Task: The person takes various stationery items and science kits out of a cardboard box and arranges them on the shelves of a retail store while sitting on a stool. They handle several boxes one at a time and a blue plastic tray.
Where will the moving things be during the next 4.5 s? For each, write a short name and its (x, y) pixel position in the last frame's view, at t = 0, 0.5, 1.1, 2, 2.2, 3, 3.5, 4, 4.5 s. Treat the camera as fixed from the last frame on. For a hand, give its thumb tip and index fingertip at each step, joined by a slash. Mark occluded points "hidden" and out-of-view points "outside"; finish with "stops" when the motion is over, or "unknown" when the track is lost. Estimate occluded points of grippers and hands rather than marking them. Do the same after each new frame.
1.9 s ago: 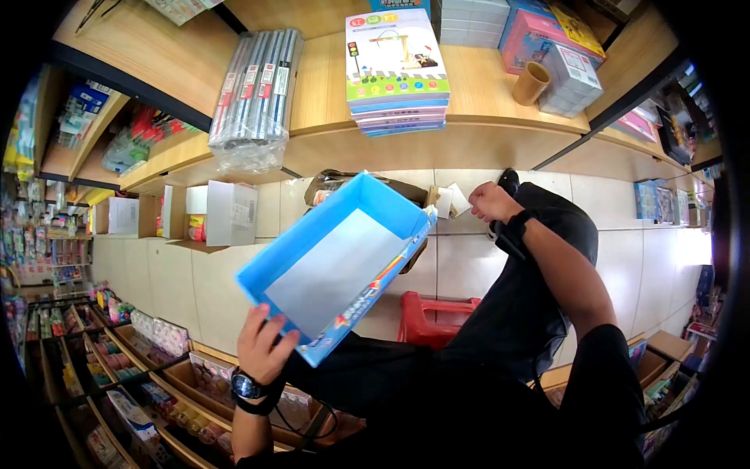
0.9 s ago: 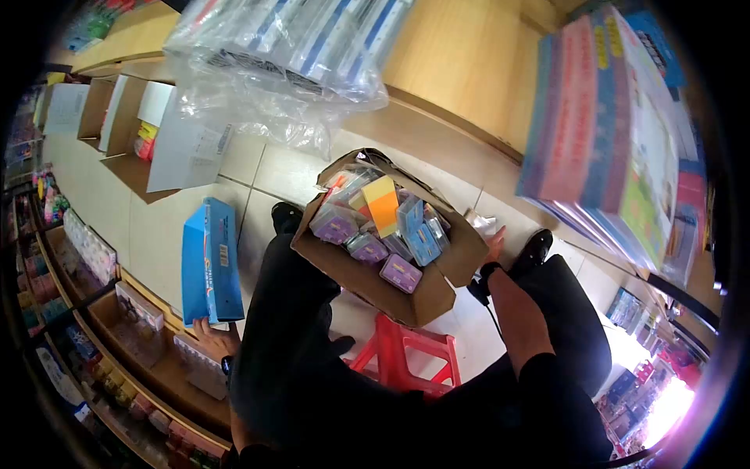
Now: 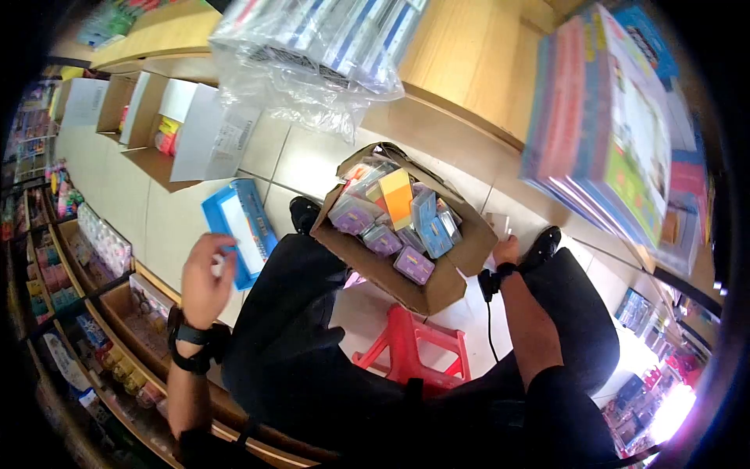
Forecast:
stack of traffic-light science kits: (600, 127) (600, 127) (600, 127) (600, 127) (600, 127) (600, 127) (601, 114) (596, 119) (585, 116)
small white box: (498, 226) (428, 248) (406, 240) (433, 241) stops
flat pack with girl's portrait: (354, 279) (361, 294) (368, 310) (392, 246) stops
left hand: (228, 251)/(232, 243) (366, 268)/(362, 254) (373, 315)/(364, 307) (272, 194)/(270, 186) (190, 205)/(189, 197) unknown
right hand: (491, 236)/(501, 234) (455, 272)/(459, 260) (427, 249)/(437, 220) (451, 286)/(449, 301) (453, 283)/(451, 290) (605, 291)/(596, 295) (636, 203)/(613, 185) (634, 206)/(606, 187) (643, 236)/(634, 221)

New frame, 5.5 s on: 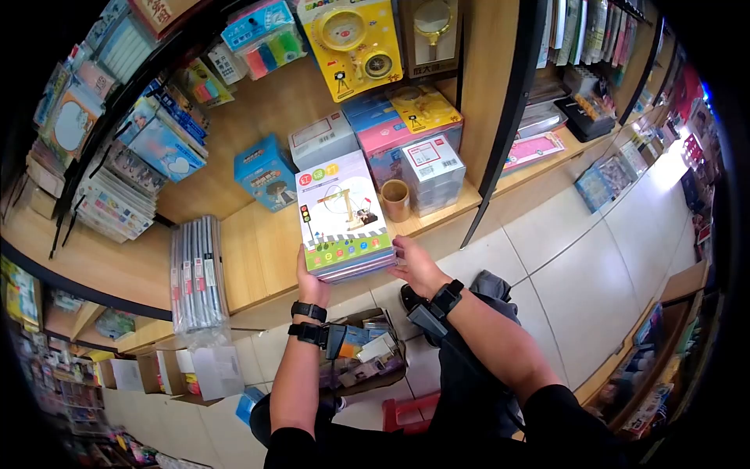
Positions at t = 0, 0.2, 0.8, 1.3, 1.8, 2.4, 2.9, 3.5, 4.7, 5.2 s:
stack of traffic-light science kits: (342, 216) (348, 207) (345, 203) (346, 203) (311, 233) (300, 228) (307, 213) (327, 194) stops
left hand: (299, 245)/(315, 234) (306, 235)/(323, 225) (295, 224)/(315, 216) (289, 184)/(312, 180) (252, 238)/(269, 231) (267, 266)/(260, 249) (291, 263)/(278, 248) (312, 246)/(300, 237) (262, 219)/(283, 208) (220, 174)/(227, 176)
right hand: (395, 235)/(382, 241) (405, 228)/(394, 231) (404, 222)/(403, 231) (402, 226)/(394, 235) (393, 236)/(380, 241) (355, 255)/(345, 264) (376, 227)/(372, 229) (374, 214)/(369, 216) (371, 210)/(385, 208) (366, 213)/(380, 206)

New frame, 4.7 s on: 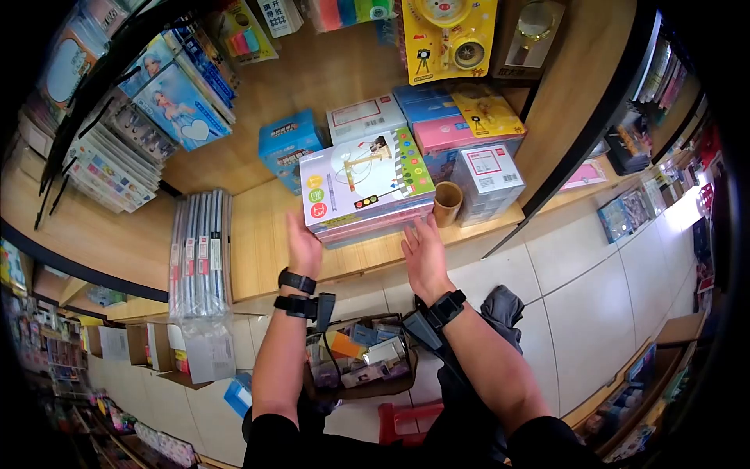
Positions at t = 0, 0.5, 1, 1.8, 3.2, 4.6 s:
bamboo cup: (446, 203) (446, 203) (446, 203) (446, 203) (446, 203) (463, 187)
wrapped stack of small white boxes: (487, 183) (487, 183) (487, 183) (485, 183) (509, 173) (509, 173)
left hand: (287, 207)/(312, 195) (242, 147)/(249, 150) (282, 138)/(276, 135) (226, 323)/(234, 305) (242, 339)/(255, 325) (249, 338)/(252, 321)
right hand: (419, 216)/(427, 212) (413, 218)/(423, 210) (411, 226)/(423, 216) (465, 224)/(518, 206) (482, 211)/(488, 223) (451, 196)/(478, 185)

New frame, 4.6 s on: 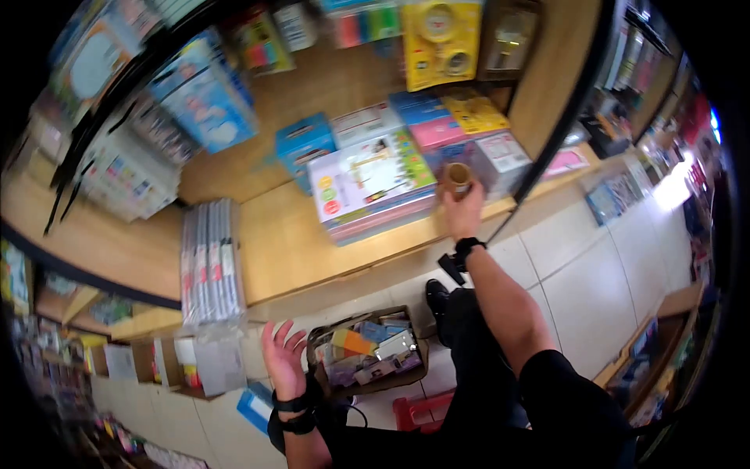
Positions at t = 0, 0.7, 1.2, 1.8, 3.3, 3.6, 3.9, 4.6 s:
flat pack with girl's portrait: (375, 371) (375, 371) (375, 371) (375, 371) (375, 371) (371, 368) (325, 361) (302, 319)
left hand: (271, 333)/(272, 318) (219, 359)/(220, 344) (219, 362)/(221, 346) (294, 345)/(292, 329) (200, 364)/(202, 351) (196, 367)/(199, 354) (209, 368)/(210, 356) (237, 350)/(246, 334)
right hand: (448, 189)/(471, 177) (449, 197)/(452, 192) (369, 310)/(353, 299) (301, 317)/(322, 323) (386, 359)/(383, 357) (381, 356)/(380, 354) (342, 364)/(343, 360) (321, 330)/(317, 327)

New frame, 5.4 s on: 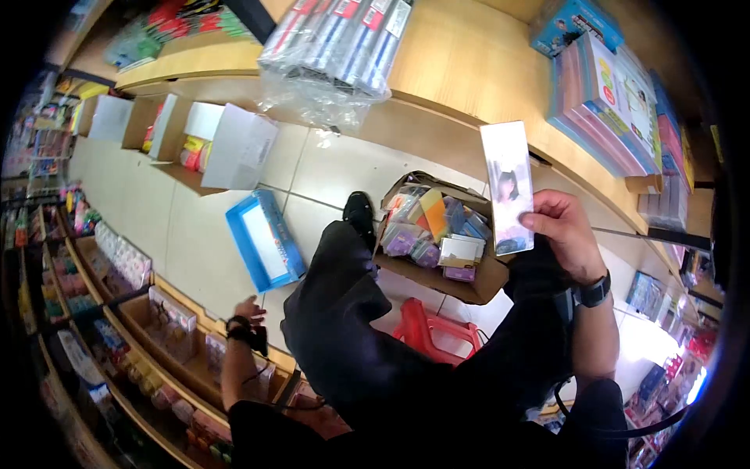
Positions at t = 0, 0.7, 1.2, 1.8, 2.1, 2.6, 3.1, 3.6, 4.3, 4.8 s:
blue display tray: (265, 239) (268, 238) (214, 272) (357, 374) (471, 321) (404, 312) (284, 319) (208, 293) (213, 215) (209, 212)
flat pack with girl's portrait: (507, 188) (499, 181) (517, 183) (565, 181) (579, 183) (562, 201) (473, 239) (442, 242) (455, 247) (455, 247)
small clear patterned packet: hidden hidden hidden hidden hidden hidden (378, 250) (378, 250) (385, 260) (368, 261)
left hand: (253, 291)/(259, 304) (284, 286)/(292, 287) (215, 321)/(225, 327) (250, 369)/(270, 381) (370, 337)/(374, 348) (324, 329)/(338, 339) (297, 332)/(314, 336) (273, 330)/(290, 333) (265, 313)/(281, 319) (262, 315)/(278, 319)
right hand: (525, 217)/(522, 206) (514, 205)/(510, 197) (544, 219)/(539, 210) (593, 230)/(588, 221) (607, 231)/(602, 224) (591, 249)/(589, 240) (494, 258)/(497, 244) (437, 255)/(439, 246) (366, 242)/(366, 235) (366, 246)/(366, 241)

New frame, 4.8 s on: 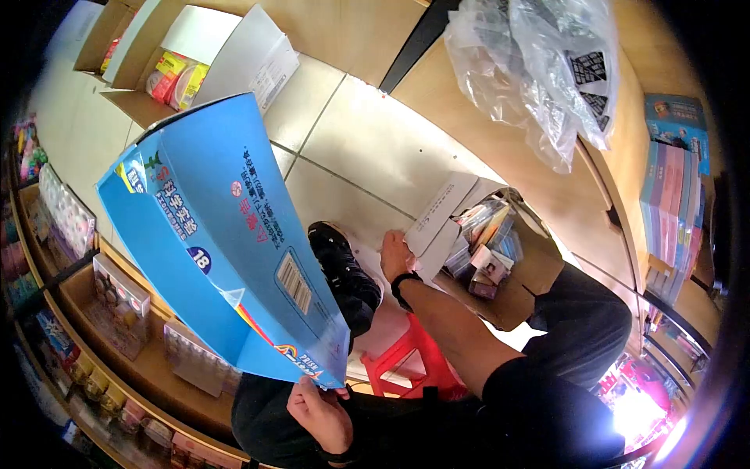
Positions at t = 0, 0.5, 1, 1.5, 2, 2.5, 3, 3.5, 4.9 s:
blue display tray: (229, 240) (241, 266) (295, 332) (216, 335) outside hidden hidden hidden (423, 271)
small clear patterned packet: (405, 272) (400, 287) (486, 297) (412, 175) stops
left hand: (299, 374)/(322, 376) (327, 388)/(354, 385) (368, 410)/(395, 406) (344, 411)/(374, 403) (350, 459)/(384, 447) outside outside outside (403, 366)/(411, 368)
right hand: (389, 243)/(389, 236) (422, 285)/(424, 282) (525, 314)/(529, 314) (429, 210)/(425, 207) (582, 303)/(574, 301) (630, 367)/(623, 368) (635, 380)/(630, 380) (639, 356)/(635, 353) (470, 259)/(467, 240)

